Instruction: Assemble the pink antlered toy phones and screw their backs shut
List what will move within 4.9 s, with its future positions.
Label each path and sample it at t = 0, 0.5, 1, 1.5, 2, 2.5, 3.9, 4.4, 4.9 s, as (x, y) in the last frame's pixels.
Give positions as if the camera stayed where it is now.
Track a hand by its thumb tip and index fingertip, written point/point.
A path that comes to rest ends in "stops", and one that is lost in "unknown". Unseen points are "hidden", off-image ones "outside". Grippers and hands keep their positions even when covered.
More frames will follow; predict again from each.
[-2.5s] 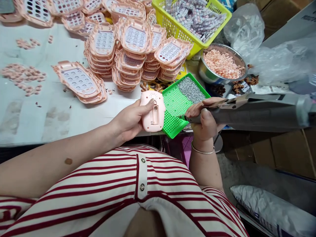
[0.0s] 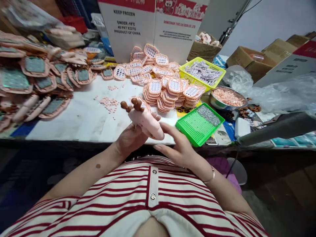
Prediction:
pink antlered toy phone: (146, 121) (75, 156) hidden hidden hidden hidden hidden hidden hidden
pink antlered phone back with circuit board: hidden outside outside (35, 107) (111, 100) (118, 114) (138, 113) (140, 120) (140, 116)
pink keypad front shell: (138, 105) (138, 105) (138, 105) (138, 102) (140, 102) (142, 120) (137, 120) (141, 128) (138, 119)
left hand: (142, 122)/(150, 113) (67, 135)/(74, 130) (13, 108)/outside (20, 105)/(37, 98) (114, 106)/(117, 95) (117, 123)/(127, 114) (139, 115)/(139, 107) (131, 115)/(139, 113) (132, 120)/(135, 113)
right hand: (158, 146)/(159, 125) (123, 136)/(123, 132) (125, 134)/(123, 133) (136, 112)/(144, 101) (138, 109)/(147, 94) (151, 112)/(137, 120) (127, 133)/(129, 114) (136, 140)/(134, 137) (133, 130)/(133, 123)

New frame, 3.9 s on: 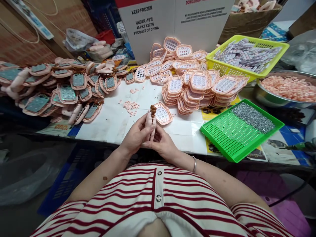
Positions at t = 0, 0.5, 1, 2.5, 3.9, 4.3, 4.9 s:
grey electric screwdriver: (307, 147) (307, 147) (307, 147) (307, 147) (307, 147) outside outside
pink antlered phone back with circuit board: (149, 126) (149, 139) (150, 131) (161, 122) (206, 145) (241, 148) (236, 145)
pink keypad front shell: (153, 128) (156, 139) (153, 128) (166, 118) hidden hidden hidden
left hand: (155, 124)/(155, 114) (145, 126)/(155, 121) (146, 130)/(150, 121) (167, 128)/(164, 116) (190, 137)/(191, 135) (214, 146)/(212, 144) (217, 148)/(218, 147)
right hand: (142, 144)/(146, 121) (149, 155)/(149, 147) (148, 141)/(149, 131) (176, 122)/(172, 116) outside outside/(313, 123) (279, 140)/(282, 131)

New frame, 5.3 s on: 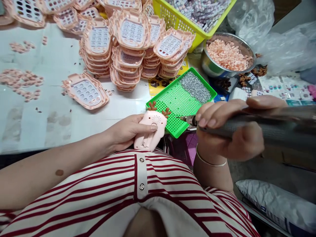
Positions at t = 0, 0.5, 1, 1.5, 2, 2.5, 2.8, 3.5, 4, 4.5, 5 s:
grey electric screwdriver: (262, 128) hidden (261, 133) (272, 113) (264, 103) hidden hidden (281, 121) (265, 98) (274, 126) hidden
pink antlered phone back with circuit board: (151, 130) (149, 133) (149, 133) (150, 133) (150, 133) (150, 135) (150, 136) (148, 136) (149, 128) (149, 120) (148, 117)
left hand: (160, 129)/(162, 125) (161, 131)/(163, 125) (161, 131)/(162, 125) (160, 132)/(163, 127) (161, 133)/(162, 128) (165, 135)/(163, 127) (165, 137)/(159, 132) (158, 138)/(162, 127) (158, 128)/(160, 122) (151, 111)/(157, 107) (150, 108)/(156, 105)
right hand: (242, 118)/(232, 118) (207, 145)/(213, 117) (175, 137)/(178, 123) (208, 108)/(214, 99) (204, 105)/(208, 95) unknown

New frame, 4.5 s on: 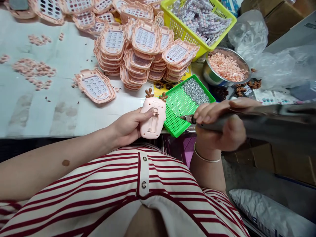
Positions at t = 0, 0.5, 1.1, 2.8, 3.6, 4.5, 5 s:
grey electric screwdriver: (259, 122) (250, 159) (255, 170) (251, 165) (257, 147) hidden hidden
pink antlered phone back with circuit board: (153, 118) (152, 115) (153, 115) (152, 111) (119, 109) outside hidden
left hand: (156, 110)/(161, 107) (156, 106)/(160, 105) (158, 106)/(161, 104) (158, 102)/(157, 102) (116, 97)/(123, 92) outside outside
right hand: (227, 116)/(231, 106) (196, 171)/(202, 145) (202, 175)/(203, 153) (143, 179)/(154, 143) (223, 188)/(269, 172) (81, 116)/(92, 112) (79, 115)/(91, 114)

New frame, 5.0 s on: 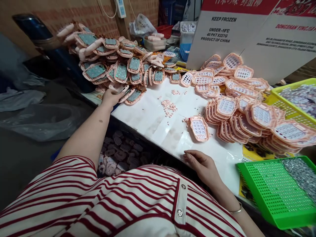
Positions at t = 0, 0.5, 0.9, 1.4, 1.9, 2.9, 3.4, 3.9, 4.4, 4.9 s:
pink antlered phone back with circuit board: (126, 95) (144, 103) (204, 160) (185, 155) (186, 140) (204, 159) (220, 163) (227, 170) (227, 175) (232, 181)
pink keypad front shell: (198, 128) (198, 128) (198, 128) (198, 134) (196, 135) (217, 167) (206, 156) (211, 162) stops
pink antlered phone back with circuit board: (134, 97) (151, 102) (145, 104) stops
left hand: (125, 94)/(118, 94) (148, 108)/(140, 107) (188, 163)/(184, 145) (186, 147)/(185, 144) (185, 132)/(185, 132) (192, 128)/(204, 132) (215, 164)/(207, 133) (216, 163)/(214, 141) (212, 160)/(213, 142) (217, 170)/(208, 154)
right hand: (186, 154)/(184, 153) (188, 156)/(184, 155) (211, 152)/(206, 147) (195, 143)/(205, 134) (189, 145)/(202, 130) (230, 175)/(209, 156) (200, 168)/(198, 145) (201, 174)/(200, 152) (200, 176)/(199, 156) (206, 175)/(196, 162)

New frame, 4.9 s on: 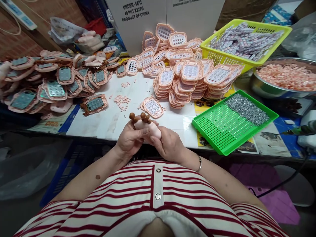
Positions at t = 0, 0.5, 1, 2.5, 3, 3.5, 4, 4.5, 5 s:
grey electric screwdriver: (306, 130) (306, 130) (306, 130) (306, 130) outside outside outside outside outside
pink antlered phone back with circuit board: (147, 129) (156, 127) (151, 124) (148, 123) (185, 145) (208, 148) (207, 145) (208, 146) (209, 148)
left hand: (152, 128)/(149, 120) (157, 128)/(157, 115) (155, 124)/(151, 113) (139, 110)/(148, 109) (192, 136)/(196, 135) (221, 144)/(219, 143) (217, 146)/(214, 145) (218, 143)/(216, 142) (225, 146)/(221, 142)
right hand: (150, 137)/(148, 132) (158, 132)/(156, 125) (151, 128)/(151, 122) (171, 154)/(173, 132) (286, 151)/(278, 132) (315, 129)/outside (283, 133)/(281, 118) (272, 131)/(273, 121) unknown

